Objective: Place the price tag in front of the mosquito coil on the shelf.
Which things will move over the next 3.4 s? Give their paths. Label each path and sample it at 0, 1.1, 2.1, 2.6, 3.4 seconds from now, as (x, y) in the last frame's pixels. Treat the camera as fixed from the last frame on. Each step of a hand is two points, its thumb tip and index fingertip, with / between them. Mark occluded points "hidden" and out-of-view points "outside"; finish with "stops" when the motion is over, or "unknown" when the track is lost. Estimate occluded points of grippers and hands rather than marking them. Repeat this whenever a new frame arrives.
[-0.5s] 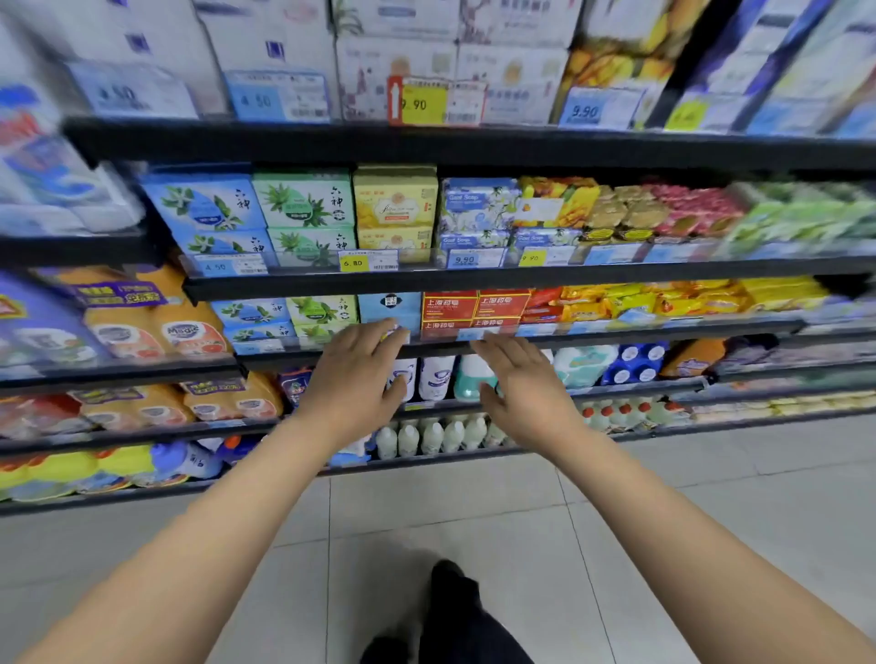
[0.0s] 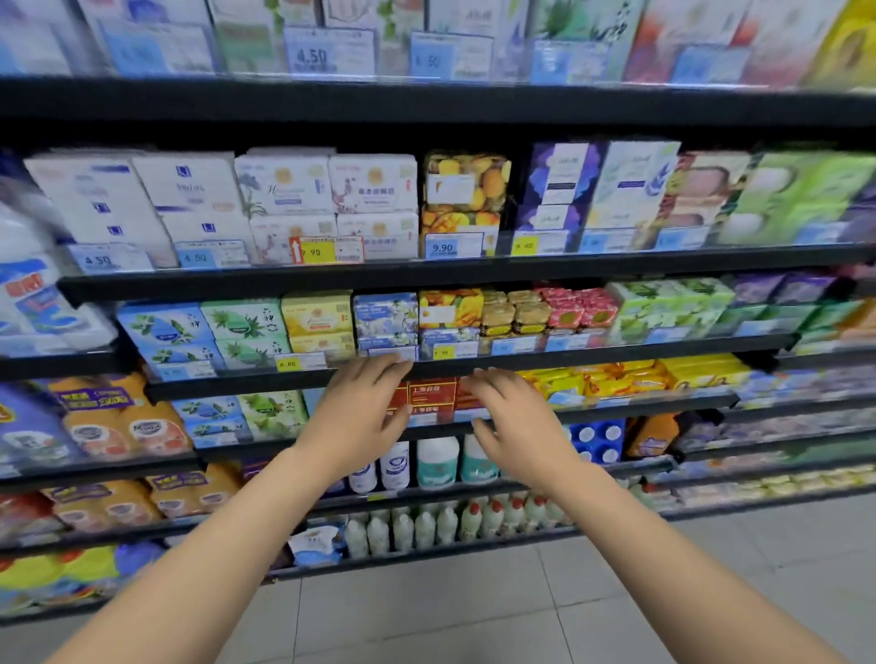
left hand: (407, 408)/(406, 364) (599, 402)/(593, 372) (602, 427)/(577, 417) (552, 410)/(540, 400) (543, 418)/(546, 401)
right hand: (477, 419)/(467, 384) (676, 415)/(665, 385) (686, 425)/(669, 402) (610, 399)/(598, 395) (587, 405)/(574, 397)

